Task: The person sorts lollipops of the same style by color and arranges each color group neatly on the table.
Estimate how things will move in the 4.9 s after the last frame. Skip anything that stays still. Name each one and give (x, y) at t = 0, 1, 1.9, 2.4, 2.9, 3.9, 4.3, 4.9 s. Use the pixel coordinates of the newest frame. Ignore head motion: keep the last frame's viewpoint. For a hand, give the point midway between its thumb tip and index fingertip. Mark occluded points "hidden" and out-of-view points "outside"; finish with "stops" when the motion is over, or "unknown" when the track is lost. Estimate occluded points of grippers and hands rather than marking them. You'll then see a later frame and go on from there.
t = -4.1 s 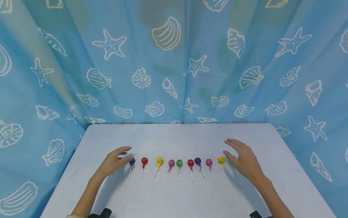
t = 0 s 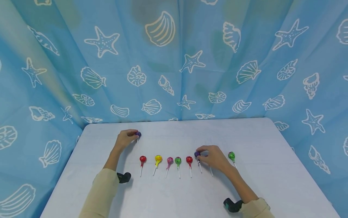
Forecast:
purple lollipop: (197, 156) (173, 132) (150, 134) (147, 135) stops
right hand: (198, 152) (176, 130) (154, 131) (151, 132) (150, 132) (150, 132) (151, 132) (156, 133)

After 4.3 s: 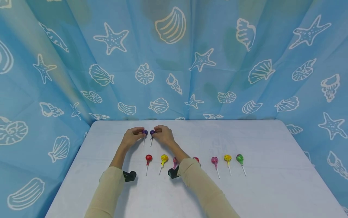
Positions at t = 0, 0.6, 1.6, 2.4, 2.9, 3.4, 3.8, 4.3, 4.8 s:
red lollipop: (148, 159) (148, 159) (148, 159) (149, 159) (149, 159) (144, 157) (142, 153) stops
red lollipop: (197, 159) (197, 159) (197, 159) (196, 162) (196, 162) (196, 162) (196, 161) (191, 153) (169, 145)
left hand: (149, 131) (146, 131) (150, 148) (153, 154) (153, 155) (149, 152) (146, 148) stops
right hand: (157, 131) (163, 132) (190, 144) (196, 156) (197, 157) (196, 158) (197, 157) (192, 149) (171, 142)

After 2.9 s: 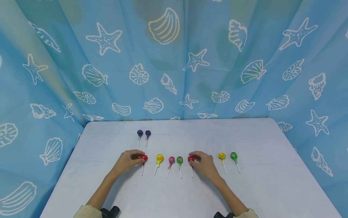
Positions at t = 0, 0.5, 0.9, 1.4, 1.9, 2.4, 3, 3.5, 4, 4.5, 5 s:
red lollipop: (144, 159) (139, 157) (137, 153) stops
red lollipop: (191, 160) (191, 161) (191, 160) (186, 152) (164, 145) (149, 150) (147, 152) stops
left hand: (148, 155) (144, 152) (141, 149) stops
right hand: (192, 156) (192, 157) (192, 156) (187, 148) (167, 142) (151, 147) (150, 148) (149, 148) stops

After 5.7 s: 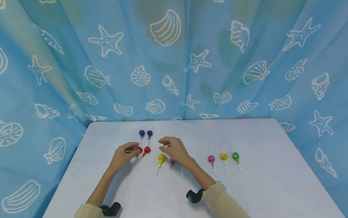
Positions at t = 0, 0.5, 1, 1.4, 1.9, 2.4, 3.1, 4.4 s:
yellow lollipop: (162, 159) (162, 159) (162, 159) (162, 159) (164, 160) (164, 160) (161, 164) (133, 173)
left hand: (144, 146) (156, 151) (164, 155) (165, 156) (166, 156) (166, 155) (163, 158) (137, 167)
right hand: (163, 144) (179, 144) (202, 146) (219, 149) (223, 152) stops

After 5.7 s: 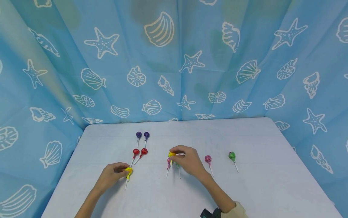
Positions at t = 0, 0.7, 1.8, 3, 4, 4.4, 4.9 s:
yellow lollipop: (171, 156) (145, 167) (142, 167) stops
left hand: (134, 167) (134, 167) (135, 166) (135, 165) (140, 158) (150, 158) (160, 157)
right hand: (173, 153) (147, 163) (144, 163) (143, 163) (155, 157) (172, 155) (197, 154)

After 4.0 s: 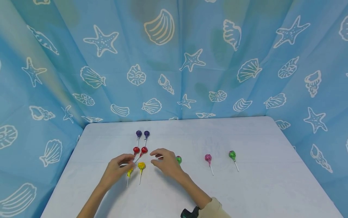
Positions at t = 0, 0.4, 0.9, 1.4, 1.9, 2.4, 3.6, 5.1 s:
pink lollipop: (170, 161) (170, 161) (170, 161) (170, 161) (171, 160) (170, 160) (161, 140) (159, 135)
pink lollipop: (208, 159) (208, 159) (208, 159) (208, 159) (208, 158) (208, 158) (208, 158) (196, 146)
left hand: (140, 157) (150, 157) (160, 156) (169, 154) (174, 155) (174, 156) (166, 136) (163, 131)
right hand: (155, 156) (172, 155) (197, 153) (209, 153) (209, 154) (209, 155) (209, 155) (197, 143)

